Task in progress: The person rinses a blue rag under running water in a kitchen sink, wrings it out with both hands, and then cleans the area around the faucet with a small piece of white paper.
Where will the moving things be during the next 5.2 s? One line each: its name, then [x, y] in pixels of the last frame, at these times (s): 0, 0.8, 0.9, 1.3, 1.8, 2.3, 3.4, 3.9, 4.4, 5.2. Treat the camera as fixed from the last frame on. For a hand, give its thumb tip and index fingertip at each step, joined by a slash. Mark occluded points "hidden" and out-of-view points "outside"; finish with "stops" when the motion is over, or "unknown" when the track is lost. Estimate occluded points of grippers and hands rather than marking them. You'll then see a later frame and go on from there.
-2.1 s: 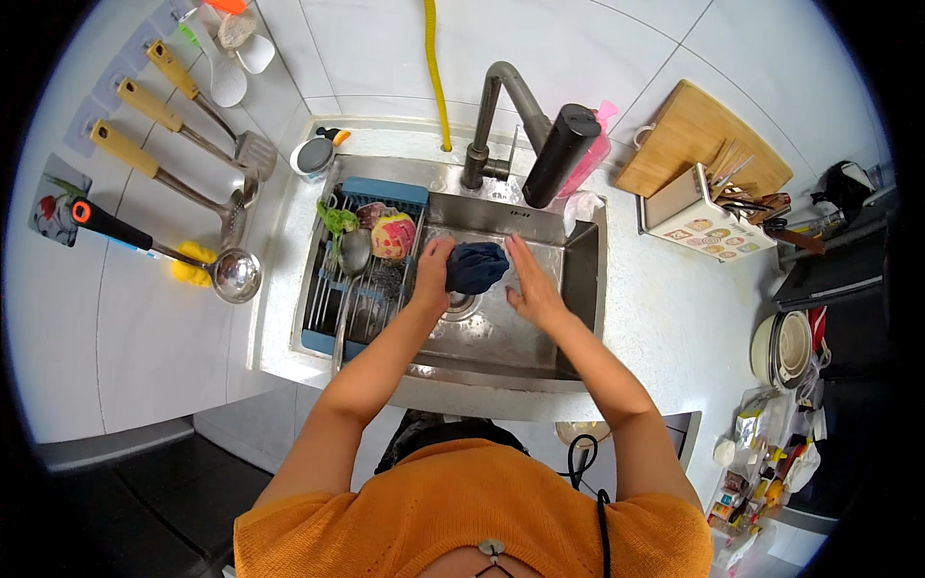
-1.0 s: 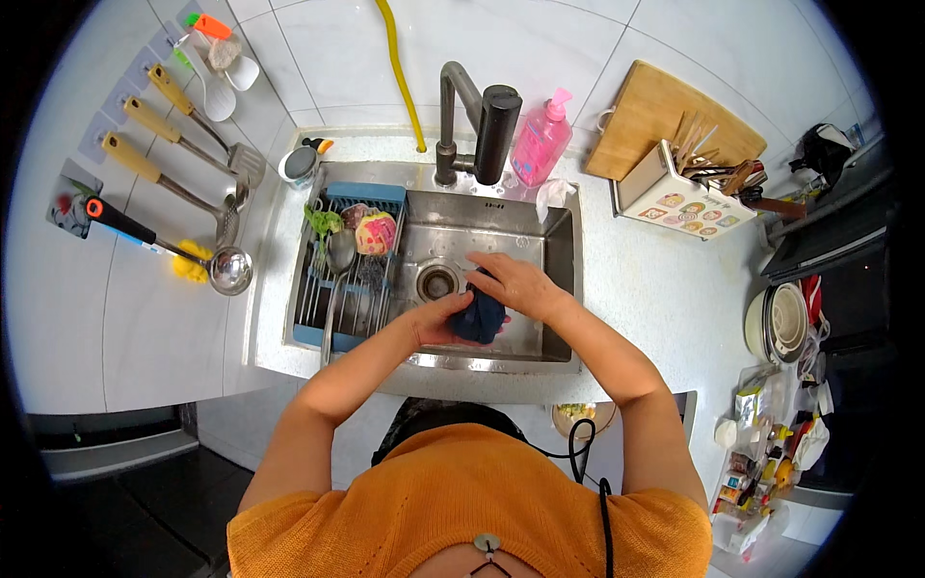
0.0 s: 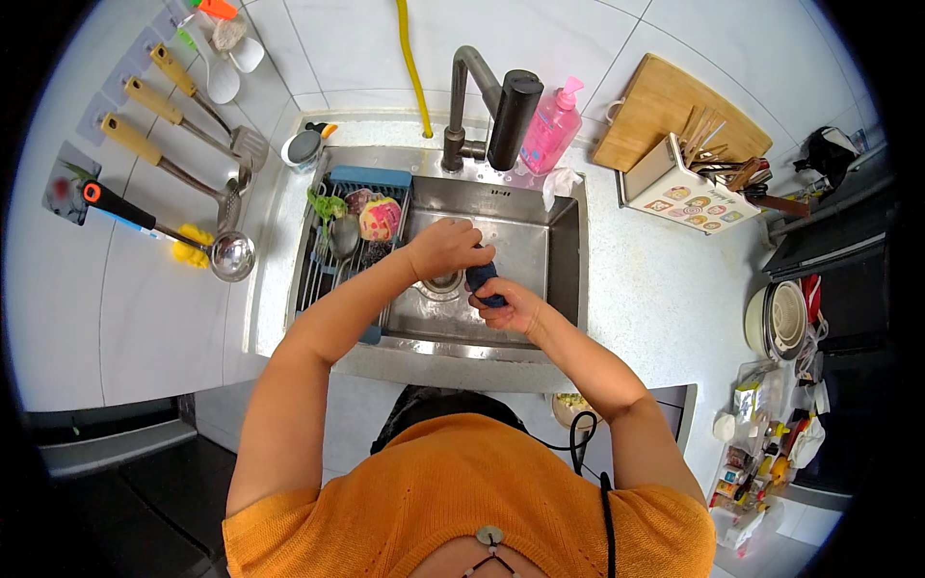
blue rag: [484, 280] [470, 297] [470, 305] [486, 263] [495, 275] [491, 278] [523, 300] [491, 329] [533, 354] [596, 356]
left hand: [472, 259]/[480, 253] [484, 306]/[477, 312] [486, 315]/[480, 317] [471, 266]/[473, 253] [488, 256]/[490, 251] [485, 259]/[484, 255] [505, 282]/[506, 273] [452, 271]/[455, 258] [516, 320]/[518, 299] [478, 367]/[481, 353]
right hand: [479, 290]/[483, 295] [494, 281]/[473, 265] [493, 283]/[480, 272] [493, 270]/[498, 263] [484, 299]/[486, 292] [486, 304]/[487, 297] [534, 319]/[532, 309] [553, 327]/[563, 318] [617, 343]/[609, 352] [608, 381]/[633, 355]

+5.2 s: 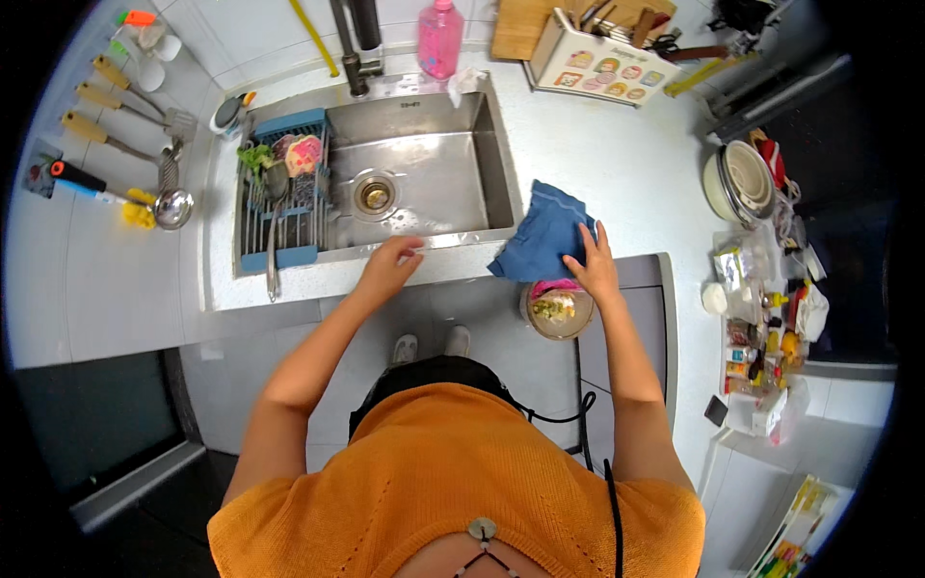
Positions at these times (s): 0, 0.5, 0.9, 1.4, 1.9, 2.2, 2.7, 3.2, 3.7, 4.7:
blue rag: [546, 236] [461, 258] [337, 272] [312, 278] [278, 284] [443, 259] [541, 203] [481, 145] [421, 187] [367, 241]
long all-steel spatula: [273, 224] [273, 224] [273, 224] [265, 227] [255, 232] [261, 231] [255, 225] stops
left hand: [418, 261]/[419, 247] [319, 322]/[320, 315] [271, 295]/[270, 293] [248, 274]/[257, 270] [219, 286]/[222, 282] [241, 298]/[234, 290] [289, 244]/[283, 233] [401, 205]/[389, 182] [407, 194]/[402, 175] [355, 251]/[347, 234]
right hand: [567, 259]/[585, 228] [452, 283]/[441, 253] [335, 301]/[316, 281] [315, 308]/[288, 294] [301, 306]/[277, 297] [473, 285]/[456, 257] [569, 186]/[561, 177] [498, 131]/[482, 121] [473, 93]/[470, 89] [435, 27]/outside

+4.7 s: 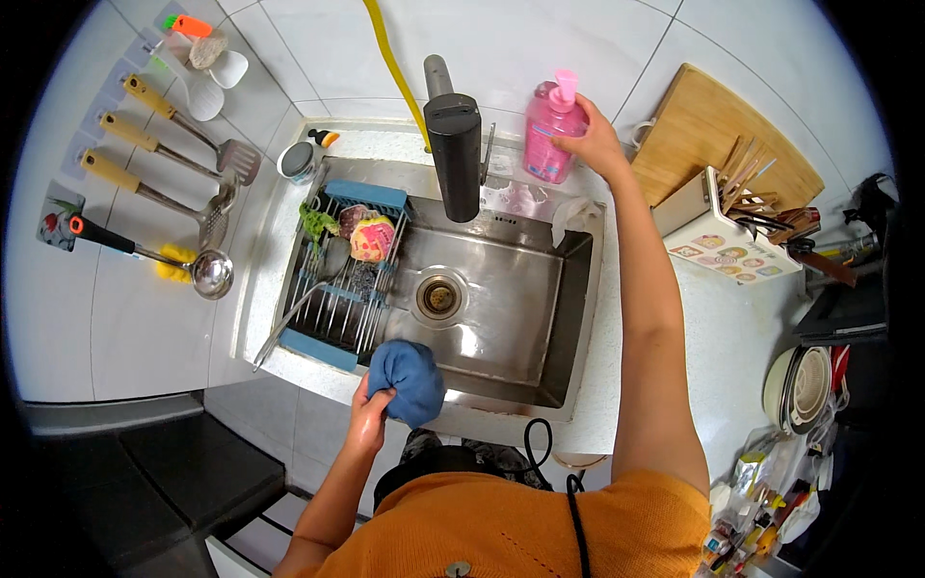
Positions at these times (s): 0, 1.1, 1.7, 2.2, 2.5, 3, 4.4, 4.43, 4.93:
blue rag: [408, 381] [413, 335] [405, 353] [396, 357] [400, 359] [400, 364] [379, 375] stops
pink soap pump bottle: [554, 133] [663, 263] stops
small piece of white paper: [574, 215] [574, 215] [565, 217] [548, 172] [521, 191] [592, 200] hidden hidden [565, 209]
left hand: [391, 391]/[390, 364] [391, 346]/[390, 319] [389, 364]/[388, 340] [375, 369]/[377, 346] [378, 371]/[380, 347] [380, 375]/[381, 350] [357, 388]/[365, 365] [357, 388]/[364, 366] [364, 390]/[369, 365]
right hand: [558, 139]/[577, 95] [668, 274]/[709, 267] [574, 215]/[587, 202] [548, 180]/[546, 164] [518, 210]/[508, 199] [597, 209]/[597, 198] [537, 212]/[532, 236] [539, 213]/[534, 237] [569, 207]/[565, 230]

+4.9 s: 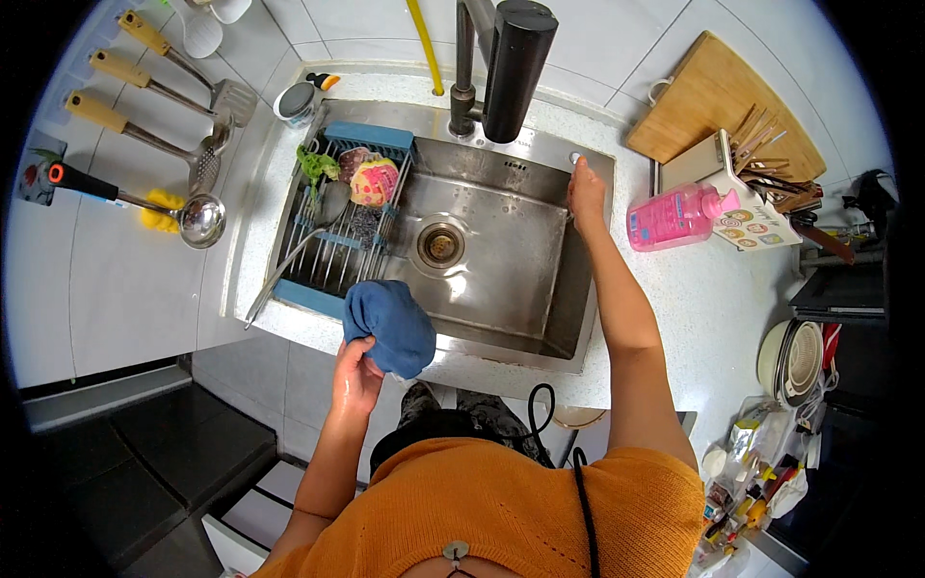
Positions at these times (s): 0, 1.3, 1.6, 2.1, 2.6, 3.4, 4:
blue rag: [390, 327] [398, 324] [402, 322] [376, 332] [393, 315] [331, 266] [299, 263]
small piece of white paper: [575, 159] hidden hidden [578, 138] [475, 173] [477, 147] [338, 117]
left hand: [369, 342]/[372, 315] [380, 339]/[380, 312] [383, 335]/[388, 312] [357, 346]/[359, 320] [372, 331]/[375, 306] [317, 275]/[321, 249] [286, 276]/[292, 251]
right hand: [579, 158]/[574, 181] [502, 123]/[495, 112] [493, 160]/[478, 156] [591, 140]/[591, 130] [497, 181]/[495, 171] [490, 149]/[492, 139] [341, 132]/[338, 119]

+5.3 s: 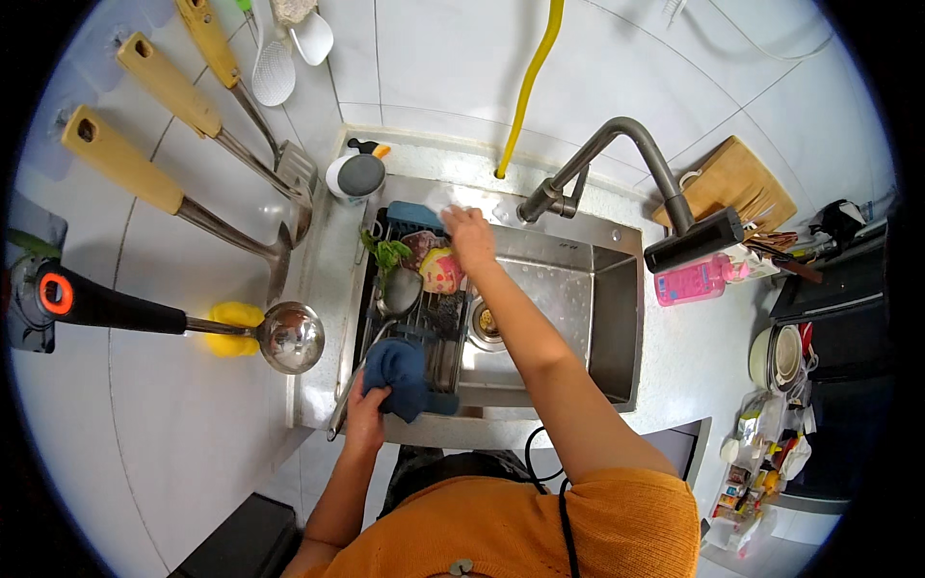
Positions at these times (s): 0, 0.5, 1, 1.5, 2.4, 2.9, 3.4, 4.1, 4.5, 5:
blue rag: [397, 376] [431, 369] [453, 372] [456, 372] [434, 379] [426, 380] [411, 379] [406, 379] [416, 384] [465, 394]
small piece of white paper: [442, 201] [541, 230] [538, 229] [536, 228] [514, 233] [501, 236] [474, 219] [435, 196] [519, 238] [596, 282]
left hand: [386, 390]/[382, 361] [420, 380]/[419, 351] [446, 384]/[444, 358] [450, 384]/[446, 357] [426, 392]/[420, 361] [417, 394]/[411, 363] [400, 394]/[395, 365] [397, 393]/[393, 365] [405, 399]/[401, 367] [456, 409]/[450, 376]
right hand: [455, 228]/[447, 215] [557, 245]/[550, 235] [565, 210]/[569, 197] [538, 248]/[531, 237] [526, 262]/[531, 271] [499, 242]/[501, 233] [504, 181]/[516, 173] [456, 205]/[437, 190] [532, 249]/[520, 233] [595, 281]/[590, 294]

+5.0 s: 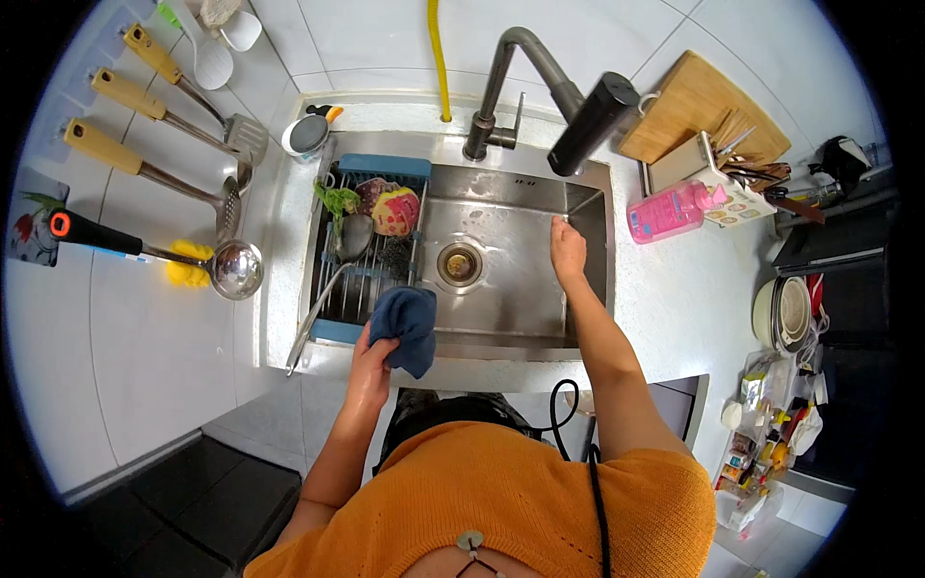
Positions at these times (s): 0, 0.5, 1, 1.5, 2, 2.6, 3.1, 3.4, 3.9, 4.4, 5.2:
blue rag: [405, 328] [418, 348] [439, 356] [437, 362] [426, 353] [418, 349] [400, 353] [388, 355] [391, 346] [392, 345] [464, 334]
small piece of white paper: [558, 220] [558, 239] [583, 197] [610, 188] [593, 142] [591, 149] stops
left hand: [394, 342]/[392, 311] [409, 365]/[405, 332] [431, 376]/[423, 341] [431, 380]/[420, 347] [420, 369]/[410, 340] [412, 365]/[403, 334] unknown
right hand: [556, 218]/[556, 233] [558, 219]/[552, 225] [602, 178]/[602, 177] [616, 138]/[618, 136] [590, 149]/[594, 139] [519, 119]/[510, 110] [510, 188]/[501, 187] [521, 180]/[521, 193] [518, 169]/[524, 182] [526, 119]/[537, 112] [625, 224]/[625, 218]

